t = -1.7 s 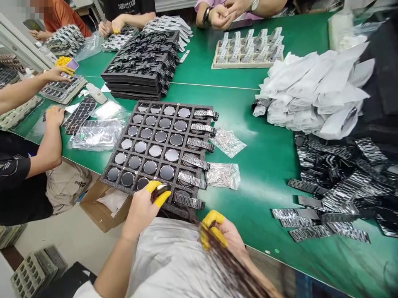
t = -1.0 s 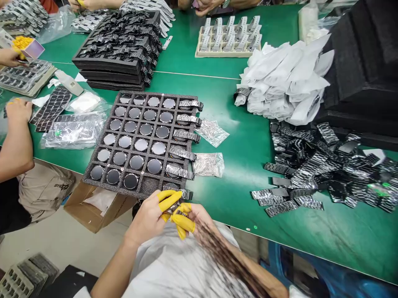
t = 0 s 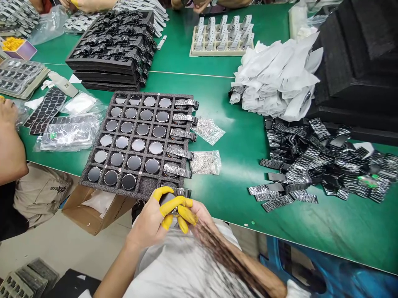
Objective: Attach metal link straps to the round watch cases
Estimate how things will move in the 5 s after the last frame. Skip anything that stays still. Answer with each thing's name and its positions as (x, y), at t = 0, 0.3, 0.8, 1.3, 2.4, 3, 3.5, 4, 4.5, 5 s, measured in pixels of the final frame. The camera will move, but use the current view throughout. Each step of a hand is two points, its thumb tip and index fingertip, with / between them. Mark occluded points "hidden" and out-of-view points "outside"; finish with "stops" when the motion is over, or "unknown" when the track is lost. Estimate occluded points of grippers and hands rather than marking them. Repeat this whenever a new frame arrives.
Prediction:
round black watch case: (168, 204) (167, 204) (151, 213) (176, 214) (167, 212) (163, 215) (164, 220) (161, 209) (176, 210) (175, 211)
black metal link strap: (177, 213) (177, 214) (170, 212) (187, 210) (179, 198) (177, 201) (178, 208) (174, 225) (182, 213) (182, 214)
right hand: (178, 208)/(172, 214) (175, 208)/(167, 215) (168, 225)/(163, 210) (191, 198)/(186, 197) (188, 205)/(189, 191) (185, 208)/(183, 196) (180, 216)/(182, 209) (206, 217)/(193, 215) (178, 222)/(177, 225) unknown

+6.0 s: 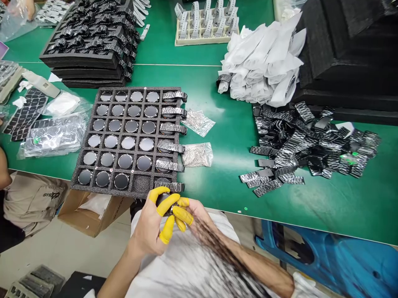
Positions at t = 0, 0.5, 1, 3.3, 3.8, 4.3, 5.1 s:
round black watch case: (165, 204) (164, 211) (150, 203) (141, 185) stops
black metal link strap: (173, 209) (172, 210) (160, 201) (158, 189) stops
black metal link strap: (287, 179) (287, 179) (287, 179) (243, 207) hidden hidden (177, 199)
left hand: (169, 218)/(178, 197) (168, 221)/(175, 203) (148, 207)/(146, 183) (217, 234)/(222, 205) unknown
right hand: (177, 209)/(172, 217) (169, 213)/(167, 223) (170, 207)/(163, 198) (272, 213)/(271, 216) (202, 153)/(201, 152) (219, 156)/(216, 158) (206, 180)/(203, 181)

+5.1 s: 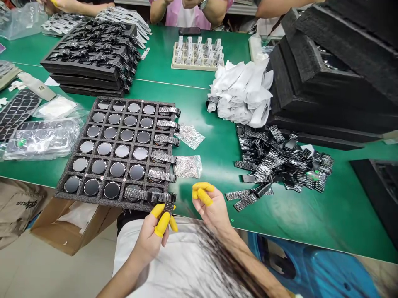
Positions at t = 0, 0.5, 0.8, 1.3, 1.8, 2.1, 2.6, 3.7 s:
round black watch case: (137, 171) (137, 171) (137, 171) (137, 171) (139, 173) (138, 173) (137, 188) (164, 213)
black metal link strap: (169, 209) (170, 211) (170, 212) (174, 228) (191, 235) (203, 233) (184, 224) (172, 218)
left hand: (167, 214)/(174, 210) (171, 214)/(180, 209) (171, 215)/(178, 207) (166, 209)/(194, 229) (138, 179)/(138, 174) (139, 174)/(138, 171) (149, 188)/(146, 183) (158, 218)/(175, 205)
right hand: (196, 190)/(194, 192) (181, 212)/(177, 204) (180, 210)/(180, 206) unknown

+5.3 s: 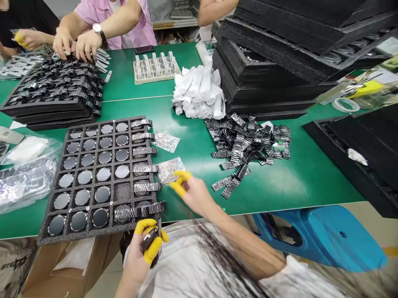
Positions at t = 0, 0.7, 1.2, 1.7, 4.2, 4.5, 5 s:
round black watch case: (149, 241) (147, 236) (155, 236) (152, 240) (153, 228) (152, 229) (152, 238)
black metal link strap: (154, 248) (149, 231) (163, 219) (158, 218) (162, 235) (160, 236) (160, 237)
left hand: (159, 235)/(154, 225) (155, 228)/(151, 214) (166, 229)/(162, 213) (157, 235)/(155, 218) (163, 243)/(165, 218) (160, 242)/(165, 221) (154, 247)/(163, 225)
right hand: (170, 185)/(172, 179) (179, 199)/(182, 204) (171, 212)/(172, 218) (164, 219)/(163, 213) (164, 232)/(159, 239) (165, 234)/(157, 240) (162, 234)/(159, 246)

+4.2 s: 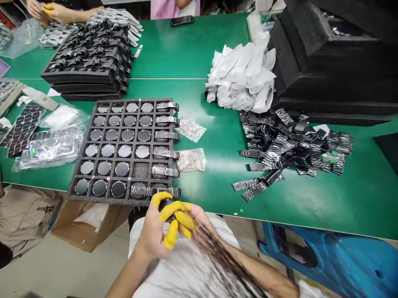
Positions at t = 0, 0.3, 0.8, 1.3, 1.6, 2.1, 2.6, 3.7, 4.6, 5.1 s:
round black watch case: (167, 207) (166, 208) (166, 216) (149, 201) (139, 170) stops
black metal link strap: (176, 215) (174, 216) (173, 217) (161, 199) (147, 171) (145, 171) (156, 171) stops
black metal link strap: (262, 185) (262, 185) (262, 185) (262, 185) (262, 185) (262, 185) (262, 185) (197, 210) (171, 211) (177, 204)
left hand: (175, 223)/(179, 201) (172, 221)/(180, 203) (167, 224)/(176, 207) (149, 207)/(151, 189) (130, 178)/(144, 170) (132, 176)/(135, 163) (135, 179)/(138, 166) (196, 224)/(204, 212) (171, 209)/(174, 212) (174, 206)/(176, 194)
right hand: (180, 214)/(171, 218) (182, 216)/(170, 219) (177, 215)/(170, 224) (170, 205)/(163, 196) (161, 177)/(147, 179) (158, 171)/(146, 175) (211, 181)/(207, 170) (200, 195)/(202, 196) (198, 156)/(203, 156) (188, 211)/(187, 205)

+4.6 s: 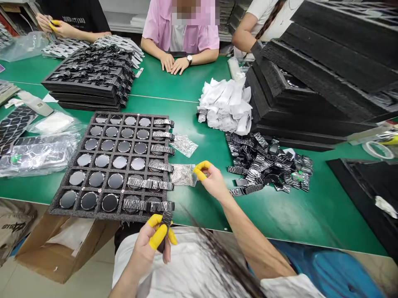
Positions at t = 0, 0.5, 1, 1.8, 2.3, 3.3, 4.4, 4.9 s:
round black watch case: (138, 164) (138, 164) (138, 164) (140, 164) (138, 165) (164, 217) (165, 222) hidden
black metal link strap: (165, 228) (171, 220) (173, 221) (207, 234) (211, 225) (172, 220) (173, 224) (174, 226)
left hand: (166, 225)/(169, 228) (169, 222)/(170, 208) (173, 224)/(178, 216) (145, 174)/(148, 165) (136, 163)/(136, 162) (158, 220)/(176, 206) (170, 232)/(176, 211) unknown
right hand: (193, 171)/(197, 172) (184, 226)/(182, 220) (181, 215)/(180, 214) (220, 246)/(206, 238) (209, 224)/(206, 226) (170, 224)/(169, 239) (177, 222)/(171, 232) (168, 226)/(167, 223)

